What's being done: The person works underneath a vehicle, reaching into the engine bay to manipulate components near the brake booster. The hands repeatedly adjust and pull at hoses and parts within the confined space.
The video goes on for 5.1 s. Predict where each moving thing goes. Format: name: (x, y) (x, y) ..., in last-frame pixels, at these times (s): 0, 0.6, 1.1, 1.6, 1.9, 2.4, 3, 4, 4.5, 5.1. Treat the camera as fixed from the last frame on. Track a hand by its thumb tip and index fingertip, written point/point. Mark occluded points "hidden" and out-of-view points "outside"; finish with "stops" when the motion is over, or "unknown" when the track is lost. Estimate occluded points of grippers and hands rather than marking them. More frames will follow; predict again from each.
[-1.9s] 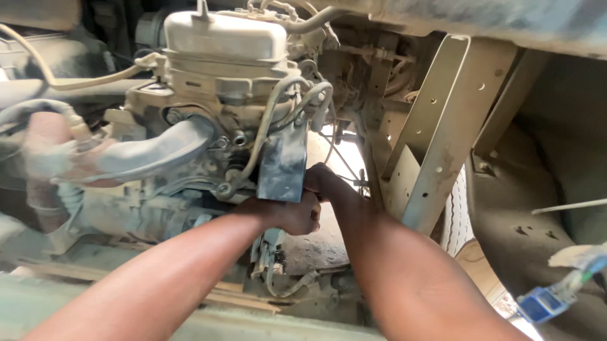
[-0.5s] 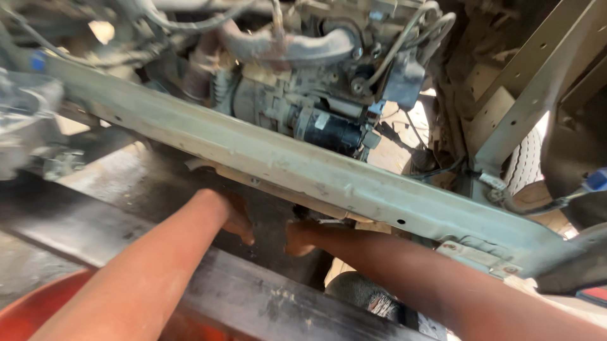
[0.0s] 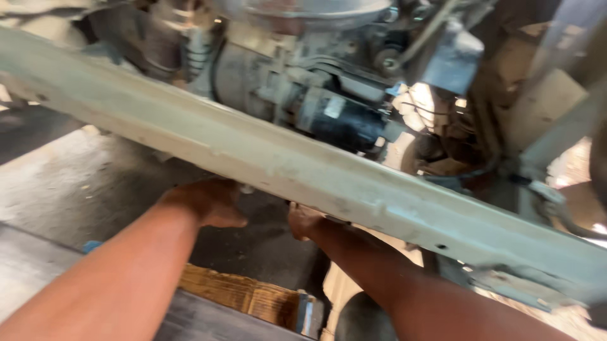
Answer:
left hand: (243, 224)/(246, 187) (221, 249)/(212, 239) (205, 257)/(198, 250) (203, 256)/(197, 253) (190, 240)/(186, 239) (198, 243)/(197, 251) (322, 172)/(323, 166) (405, 168)/(407, 132) (429, 140)/(426, 105) (432, 135)/(427, 104)
right hand: (301, 226)/(298, 201) (322, 226)/(315, 204) (319, 239)/(316, 223) (313, 247)/(312, 237) (247, 265)/(248, 258) (189, 278)/(194, 265) (341, 191)/(341, 188) (385, 162)/(390, 155) (400, 163)/(401, 144) (405, 120)/(400, 119)

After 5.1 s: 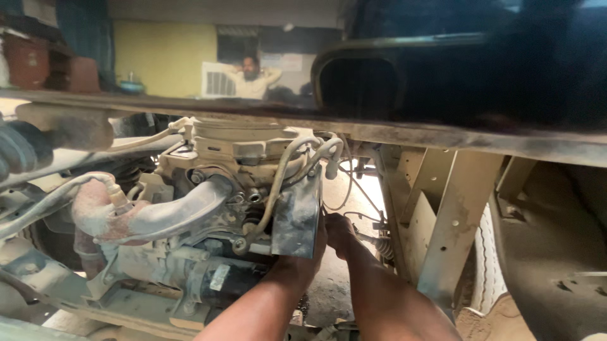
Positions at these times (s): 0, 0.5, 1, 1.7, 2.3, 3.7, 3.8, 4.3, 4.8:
left hand: (332, 242)/(323, 212) (332, 237)/(324, 211) (329, 232)/(323, 209) (333, 235)/(330, 218) (330, 216)/(328, 202) (333, 198)/(329, 184) (332, 200)/(326, 183) (326, 209)/(321, 184) (329, 209)/(325, 190)
right hand: (323, 220)/(320, 218) (318, 223)/(318, 230) (326, 187)/(325, 195) (318, 216)/(316, 227) (311, 239)/(313, 241) (326, 206)/(335, 206) (326, 208)/(334, 209) (327, 205)/(334, 207) (329, 193)/(329, 195)

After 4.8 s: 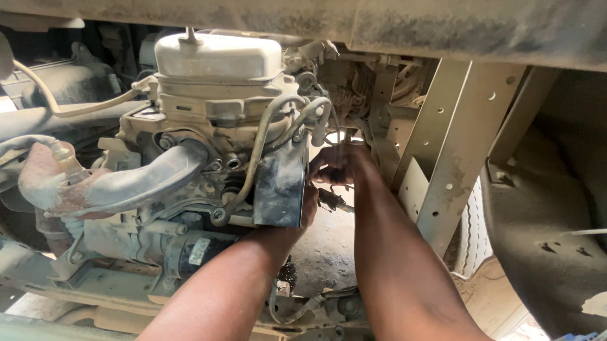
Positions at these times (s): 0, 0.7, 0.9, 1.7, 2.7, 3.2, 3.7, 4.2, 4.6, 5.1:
left hand: (313, 185)/(309, 163) (277, 173)/(287, 170) (301, 187)/(300, 174) (314, 187)/(309, 175) (312, 190)/(306, 179) (309, 190)/(302, 182) (312, 190)/(305, 183) (311, 188)/(302, 169) (306, 194)/(303, 167) (310, 195)/(305, 169)
right hand: (313, 167)/(313, 170) (311, 157)/(314, 164) (320, 159)/(316, 161) (313, 178)/(303, 180) (307, 231)/(314, 235) (301, 220)/(300, 225) (317, 186)/(318, 190) (321, 189)/(321, 196) (315, 200)/(318, 207) (310, 201)/(316, 205)

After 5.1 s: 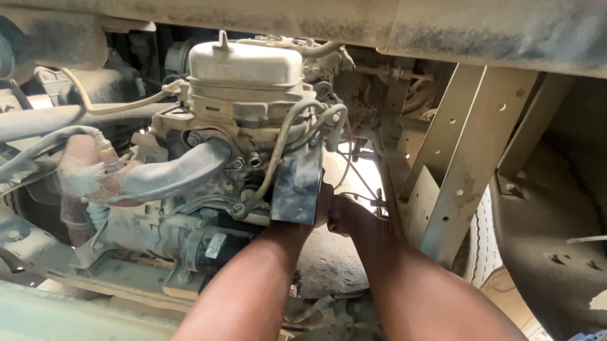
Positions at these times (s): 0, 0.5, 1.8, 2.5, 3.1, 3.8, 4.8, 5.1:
left hand: (326, 193)/(321, 168) (332, 188)/(322, 160) (340, 184)/(324, 151) (340, 177)/(320, 152) (340, 179)/(327, 150) (341, 175)/(322, 150) stops
right hand: (322, 203)/(328, 206) (318, 195)/(314, 202) (322, 189)/(313, 202) (319, 187)/(313, 200) (324, 183)/(314, 201) (318, 189)/(313, 200) stops

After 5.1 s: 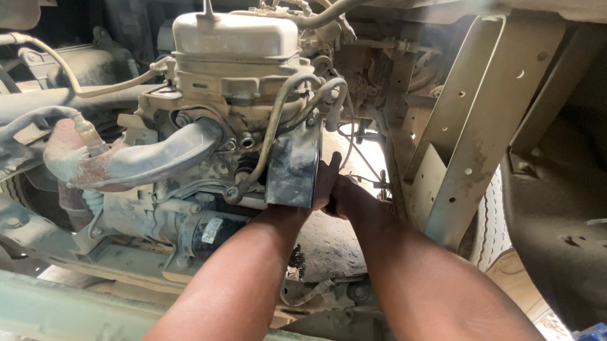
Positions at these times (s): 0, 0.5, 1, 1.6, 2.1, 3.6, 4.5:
left hand: (340, 155)/(317, 126) (339, 158)/(317, 127) (338, 160)/(319, 129) (336, 163)/(318, 135) (334, 159)/(316, 132) (331, 165)/(315, 145) (328, 193)/(319, 185)
right hand: (316, 170)/(308, 182) (315, 174)/(310, 185) (317, 170)/(310, 182) (317, 172)/(310, 183) (313, 176)/(309, 185) (333, 186)/(330, 180) (331, 175)/(331, 173)

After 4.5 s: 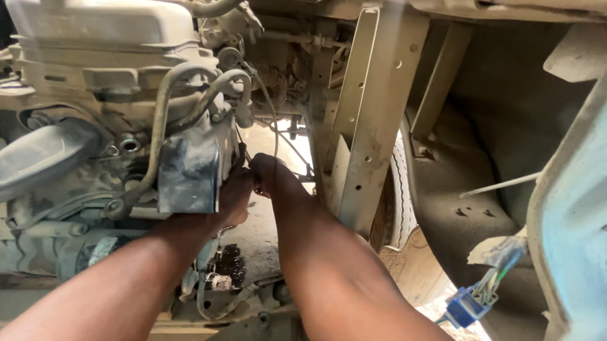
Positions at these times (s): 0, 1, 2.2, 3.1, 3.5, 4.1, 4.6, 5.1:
control cable with coil spring end: (249, 163) (242, 181) stops
left hand: (248, 199)/(238, 192) (248, 248)/(248, 236) (255, 258)/(252, 253) (255, 254)/(251, 252) (254, 255)/(251, 252) (248, 262)/(252, 246) (244, 266)/(255, 243) (250, 262)/(250, 237)
right hand: (253, 180)/(253, 178) (243, 175)/(243, 170) (250, 174)/(247, 168) (248, 173)/(243, 169) (248, 163)/(248, 161) (251, 182)/(245, 176) (251, 166)/(249, 161) (245, 168)/(250, 173)

